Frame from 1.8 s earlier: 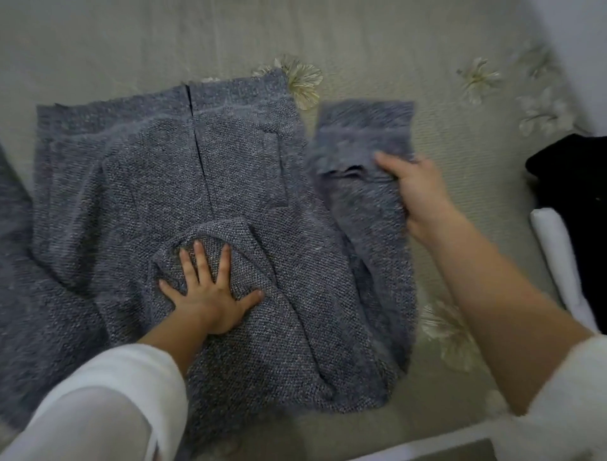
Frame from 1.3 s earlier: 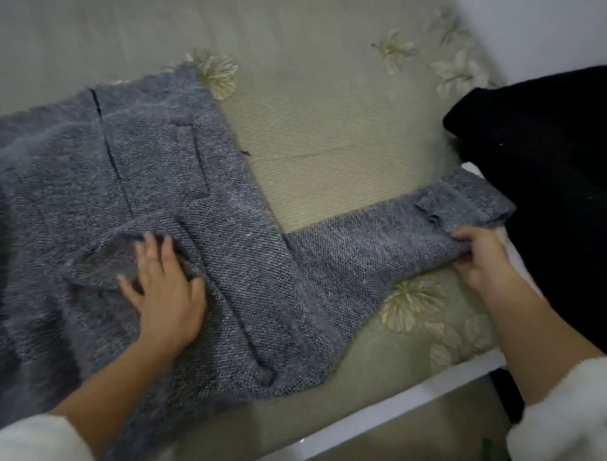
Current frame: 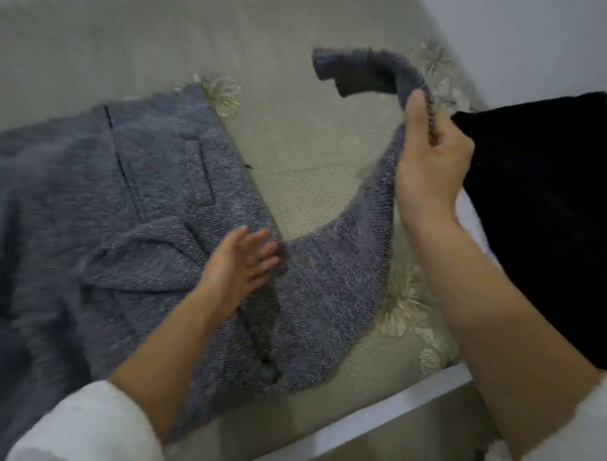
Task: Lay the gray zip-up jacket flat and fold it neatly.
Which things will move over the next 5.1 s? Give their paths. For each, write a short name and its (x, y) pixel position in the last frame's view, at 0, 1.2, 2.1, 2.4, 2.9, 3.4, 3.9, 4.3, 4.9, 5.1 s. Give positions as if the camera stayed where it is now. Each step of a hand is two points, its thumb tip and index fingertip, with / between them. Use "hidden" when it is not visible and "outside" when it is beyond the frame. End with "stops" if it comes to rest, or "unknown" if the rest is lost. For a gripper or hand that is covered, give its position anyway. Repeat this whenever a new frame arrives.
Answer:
gray knit zip-up jacket: (147, 261) (107, 263) (81, 269) (69, 275) (30, 300) outside outside (18, 285) (75, 270) (105, 267)
left hand: (250, 226)/(276, 230) (45, 194)/(45, 184) outside outside outside outside outside (18, 323)/(18, 271) outside (54, 433)/(48, 389)
right hand: (417, 93)/(404, 129) (163, 267)/(171, 250) (34, 319)/(30, 271) (35, 346)/(52, 293) (38, 362)/(56, 294) outside outside (80, 195)/(66, 210) (120, 150)/(118, 133) (170, 195)/(179, 169)

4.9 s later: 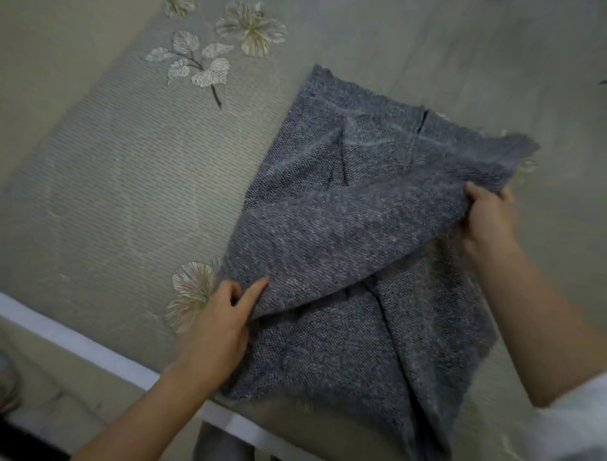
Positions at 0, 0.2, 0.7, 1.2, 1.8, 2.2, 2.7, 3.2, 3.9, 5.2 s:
gray knit zip-up jacket: (365, 247) (368, 252) (377, 268) (364, 264) (365, 260) (360, 253) (371, 299) (380, 339) (388, 268) (372, 269)
left hand: (235, 330)/(257, 280) (276, 340)/(277, 300) (275, 255)/(275, 221) (251, 232)/(235, 236) (296, 343)/(303, 296) (298, 375)/(328, 333) (294, 413)/(290, 417) (312, 337)/(314, 333) (363, 165)/(366, 146) (348, 239)/(350, 200)
right hand: (459, 185)/(471, 173) (448, 236)/(464, 218) (395, 265)/(421, 248) (421, 258)/(431, 260) (411, 288)/(445, 263) (376, 427)/(390, 366) (410, 458)/(395, 451) (467, 409)/(460, 388) (466, 221)/(467, 211) (468, 297)/(495, 305)

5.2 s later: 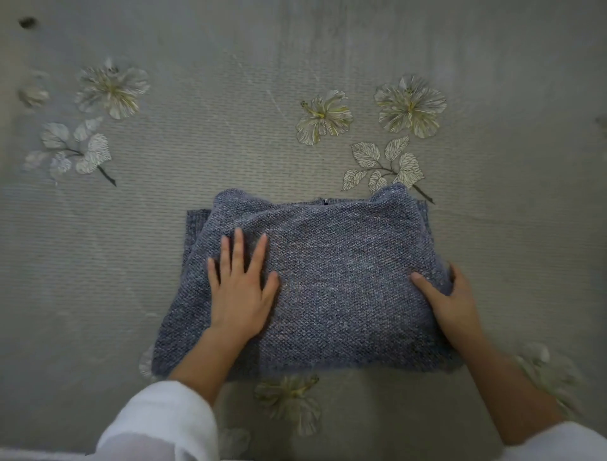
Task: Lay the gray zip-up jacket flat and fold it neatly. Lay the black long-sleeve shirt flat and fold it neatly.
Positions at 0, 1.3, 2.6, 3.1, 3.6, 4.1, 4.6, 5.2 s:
gray knit zip-up jacket: (313, 285) outside outside outside outside outside outside hidden
left hand: (277, 270)/(262, 232) outside/(313, 432) outside outside outside outside outside unknown
right hand: (411, 273)/(447, 262) outside outside outside outside outside outside outside

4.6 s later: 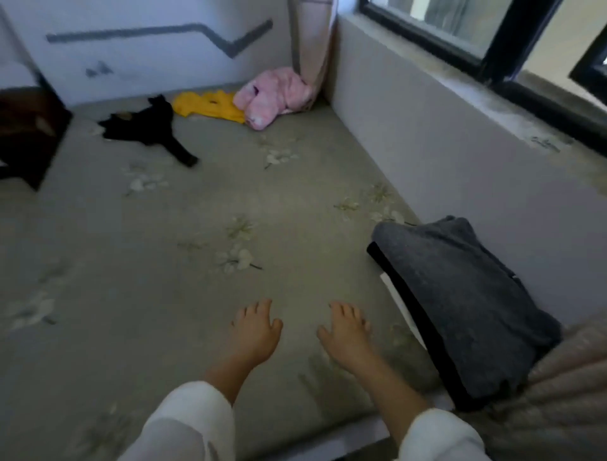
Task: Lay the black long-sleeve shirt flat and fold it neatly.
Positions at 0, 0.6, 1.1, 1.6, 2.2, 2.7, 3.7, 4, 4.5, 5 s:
black long-sleeve shirt: (147, 125) (147, 125) (147, 125) (147, 125) (147, 125) (147, 125) (147, 125) (147, 125) (143, 130) (128, 122)
left hand: (277, 315)/(267, 296) outside outside outside outside outside (57, 96)/(67, 99) (98, 116)/(110, 114) (119, 127)/(128, 128) (86, 116)/(84, 115)
right hand: (318, 324)/(330, 302) outside outside outside outside outside (72, 111)/(88, 113) (112, 121)/(125, 122) (119, 141)/(124, 143) (121, 130)/(121, 129)

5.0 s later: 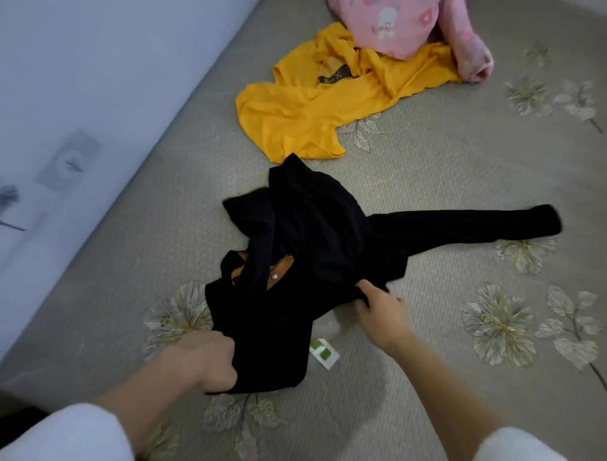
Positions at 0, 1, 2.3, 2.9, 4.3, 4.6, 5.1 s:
black long-sleeve shirt: (303, 266) outside hidden outside hidden hidden (591, 374)

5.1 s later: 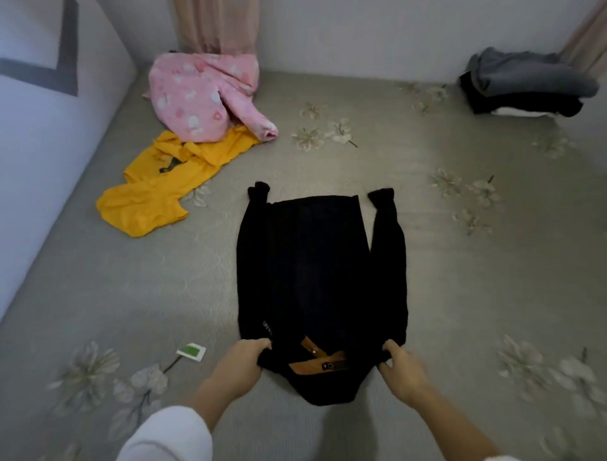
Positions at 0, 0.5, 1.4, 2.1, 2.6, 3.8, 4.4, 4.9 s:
black long-sleeve shirt: (318, 290) (319, 306) (324, 302) (318, 290) (318, 280) (322, 282) (320, 284) (335, 278)
left hand: (260, 354)/(268, 360) (262, 365)/(266, 351) (245, 313)/(231, 317) (271, 247)/(273, 231) (261, 230)/(251, 231) (297, 234)/(288, 219) (369, 299)/(365, 279) (394, 323)/(383, 291)
right hand: (379, 357)/(381, 354) (381, 377)/(379, 366) (414, 300)/(417, 297) (335, 214)/(333, 203) (370, 199)/(368, 201) (353, 225)/(356, 212) (443, 256)/(438, 262) (497, 298)/(490, 300)

